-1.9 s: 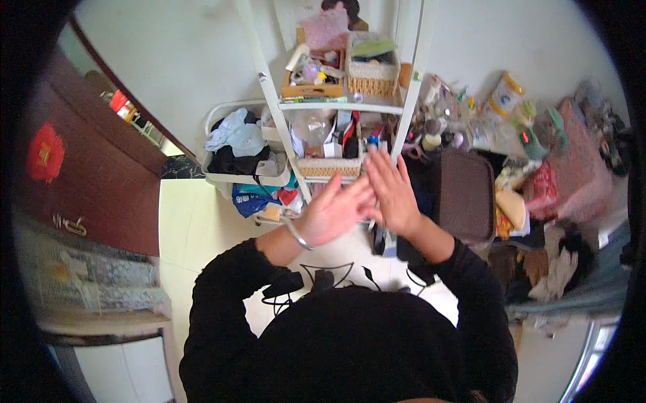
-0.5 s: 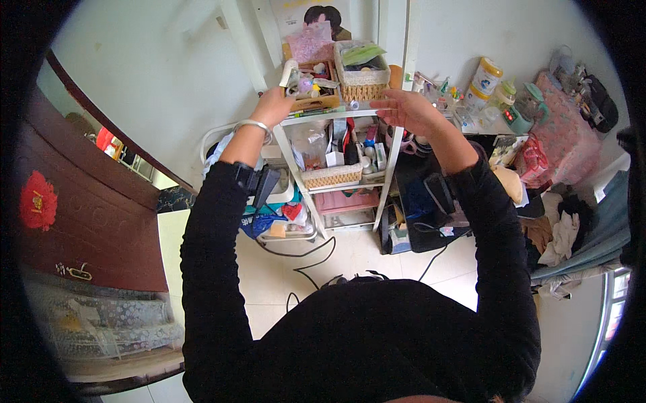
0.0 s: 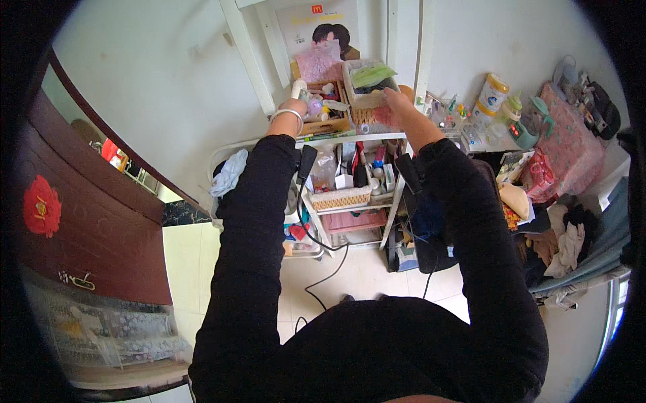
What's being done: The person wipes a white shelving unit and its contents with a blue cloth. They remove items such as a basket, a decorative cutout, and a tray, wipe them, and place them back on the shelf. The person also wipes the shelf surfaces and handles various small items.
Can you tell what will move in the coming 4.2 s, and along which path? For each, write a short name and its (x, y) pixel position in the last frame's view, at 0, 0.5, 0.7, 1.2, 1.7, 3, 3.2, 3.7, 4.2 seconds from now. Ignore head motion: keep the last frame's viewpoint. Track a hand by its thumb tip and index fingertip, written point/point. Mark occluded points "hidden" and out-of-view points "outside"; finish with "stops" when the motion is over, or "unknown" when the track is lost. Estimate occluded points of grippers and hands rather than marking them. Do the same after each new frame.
woven basket with green packet: (371, 93) (372, 91) (371, 91) (372, 81) (371, 74) (424, 94) (440, 124) (502, 181) (499, 178)
left hand: (300, 103)/(297, 107) (304, 103)/(301, 107) (306, 106)/(300, 108) (311, 89)/(299, 90) (315, 96)/(317, 94) (300, 117)/(302, 118) (321, 126)/(326, 124) (354, 185)/(359, 185) (312, 139)/(312, 143)
right hand: (381, 86)/(378, 95) (380, 86)/(378, 96) (383, 87)/(380, 94) (386, 74)/(381, 80) (395, 62)/(388, 71) (476, 92)/(456, 104) (489, 135)/(471, 150) (519, 201)/(508, 202) (516, 196)/(506, 197)

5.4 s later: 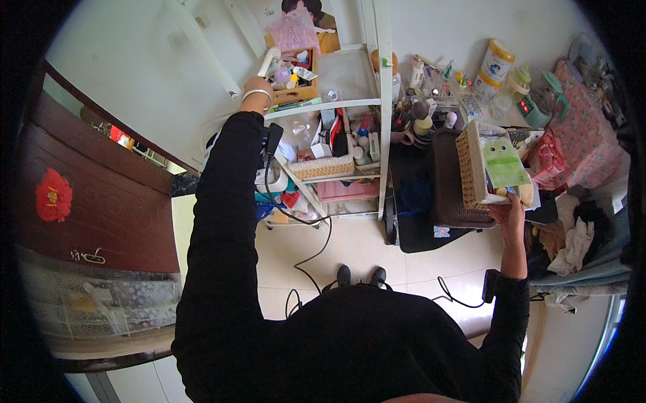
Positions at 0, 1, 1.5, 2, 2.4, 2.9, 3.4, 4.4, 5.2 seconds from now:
woven basket with green packet: (495, 166) (510, 146) (544, 151) (561, 195) (529, 198) (511, 184) (509, 184) (521, 188) (521, 188)
wooden tray of toiletries: (290, 77) (289, 75) (281, 89) (381, 136) (460, 161) (466, 163) stops
bunch of slim green and yellow packets: (298, 104) (298, 104) (298, 104) (298, 104) (298, 104) (298, 104) (298, 104) (298, 104) (278, 64)
left hand: (266, 84)/(262, 84) (258, 92)/(253, 94) (233, 104)/(235, 102) (318, 125)/(324, 119) (417, 150)/(418, 147) (434, 167)/(431, 166) (441, 175)/(436, 172) (295, 112)/(296, 88) (283, 79)/(283, 72)
right hand: (511, 191)/(500, 191) (532, 179)/(521, 177) (564, 183)/(553, 181) (573, 225)/(562, 222) (542, 222)/(533, 223) (521, 202)/(514, 205) (518, 203)/(514, 203) (419, 192)/(418, 173) (342, 67)/(346, 59)

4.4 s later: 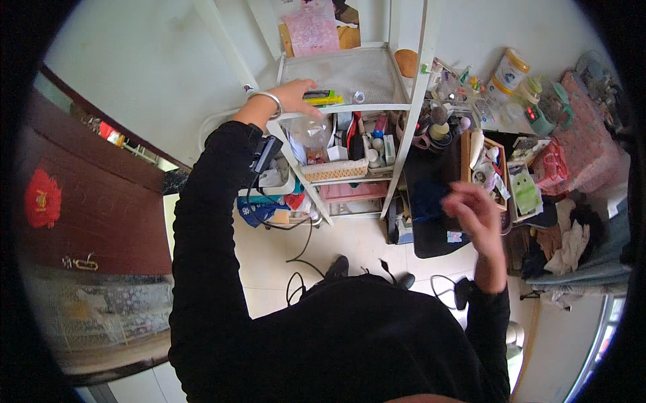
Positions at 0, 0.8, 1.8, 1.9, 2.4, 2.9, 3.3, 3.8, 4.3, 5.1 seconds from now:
bunch of slim green and yellow packets: (322, 98) (300, 57) (478, 161) (512, 178) (515, 161) (491, 154) (495, 164) stops
small round silver item: (358, 97) (358, 97) (358, 97) (358, 97) (347, 91) (379, 84) (475, 173) hidden hidden hidden
blue cloth: (428, 197) (428, 197) (428, 197) (428, 197) (428, 197) (428, 197) (428, 197) (428, 197) (416, 203) (350, 239)
left hand: (314, 112)/(314, 84) (302, 74)/(300, 67) (426, 187)/(429, 169) (403, 140)/(405, 129) (351, 96)/(350, 91) (388, 84)/(385, 77) (482, 174)/(477, 166) (416, 176)/(417, 168) (326, 185)/(330, 182) (322, 218)/(327, 200)
right hand: (456, 207)/(455, 188) (370, 66)/(374, 58) (482, 155)/(473, 150) (519, 161)/(512, 160) (505, 164)/(509, 169) (489, 152)/(497, 160) (513, 155)/(514, 156) (427, 195)/(431, 179) (431, 206)/(436, 186) (343, 234)/(354, 204)

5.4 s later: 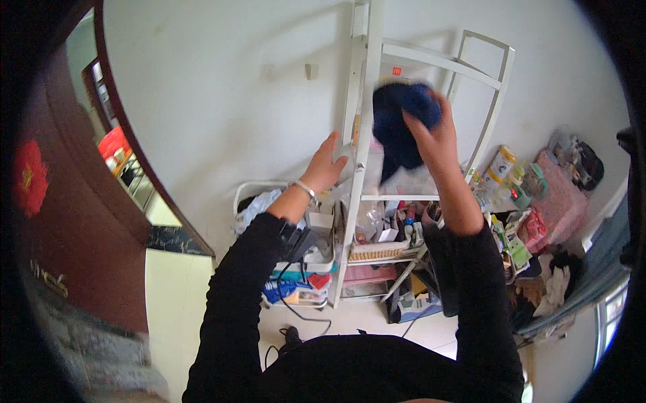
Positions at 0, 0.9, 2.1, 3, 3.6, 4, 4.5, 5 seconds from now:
blue cloth: (402, 123) (401, 169) (388, 87) outside (340, 166) (333, 227) (328, 277) (322, 276)
left hand: (342, 160)/(340, 137) (349, 167)/(359, 164) (356, 84)/(355, 70) (374, 117)/(379, 123) (307, 168)/(313, 164) (220, 216)/(218, 215) (241, 253)/(240, 251) (236, 256)/(240, 253)
right hand: (406, 124)/(424, 102) (406, 180)/(414, 152) (398, 83)/(387, 81) outside (353, 8)/(359, 4) unknown

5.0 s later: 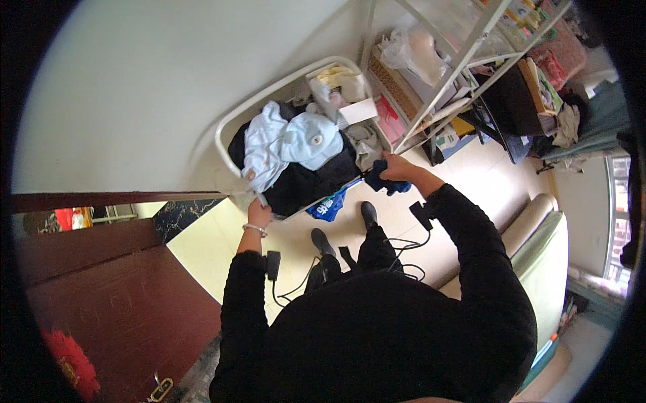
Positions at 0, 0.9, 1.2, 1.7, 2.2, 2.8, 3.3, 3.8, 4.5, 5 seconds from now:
blue cloth: (386, 177) (369, 180) (418, 176) (449, 183) (401, 185) (404, 174) stops
white rolling cart with clothes: (303, 141) (276, 167) (262, 173) (257, 174) stops
red and white tote bag with green handles: hidden (429, 94) (429, 94) (429, 94) (429, 94) (443, 103) (454, 132) (457, 150) (455, 159) (449, 160)
left hand: (267, 207)/(267, 200) (246, 225)/(244, 219) (227, 214)/(221, 216) (411, 171)/(407, 174) (403, 179)/(399, 179) (429, 148)/(428, 143) (435, 136)/(432, 126) (437, 152)/(439, 149) (430, 156)/(429, 154) (428, 160)/(428, 156)
right hand: (384, 178)/(384, 158) (374, 185)/(362, 156) (419, 176)/(411, 167) (449, 181)/(440, 176) (437, 124)/(433, 127) (448, 94)/(450, 92) (462, 147)/(463, 147) (466, 168)/(468, 164) (481, 162)/(470, 143) (462, 149)/(459, 145)

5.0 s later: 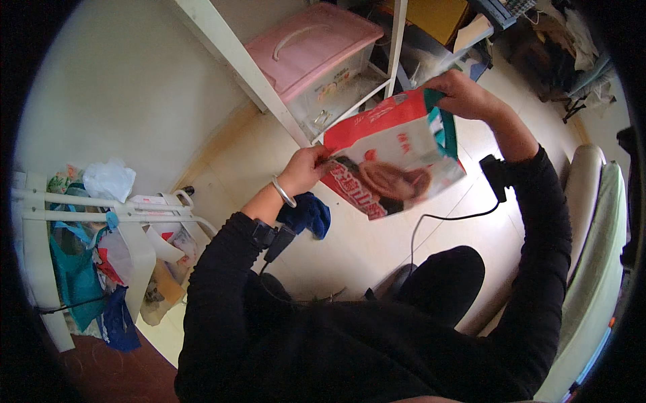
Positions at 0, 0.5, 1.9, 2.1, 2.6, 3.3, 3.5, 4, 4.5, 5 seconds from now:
red and white tote bag with green handles: (394, 153) (406, 157) (471, 110) stops
square glass bathroom scale: (365, 108) (365, 108) (365, 108) (365, 108) (352, 118) (377, 141) (419, 169) (489, 220) (484, 235) (483, 247)
clear storage box with pink lid: (315, 58) (315, 58) (315, 58) (315, 58) (315, 58) (315, 58) (315, 58) (315, 58) (310, 63) (296, 64)
left hand: (335, 168)/(336, 156) (397, 184)/(399, 157) (324, 123)/(312, 118) (326, 125)/(315, 121) (307, 226)/(304, 206) (286, 245)/(291, 236) (297, 223)/(303, 216) (244, 123)/(251, 122) (252, 84)/(254, 80) (236, 82)/(242, 80)
right hand: (425, 107)/(410, 97) (437, 158)/(418, 130) (510, 108)/(522, 110) (489, 109)/(504, 100) (350, 121)/(349, 126) (391, 147)/(388, 147) (443, 175)/(437, 176) (491, 247)/(487, 245) (476, 261)/(472, 260) (493, 270)/(494, 265)

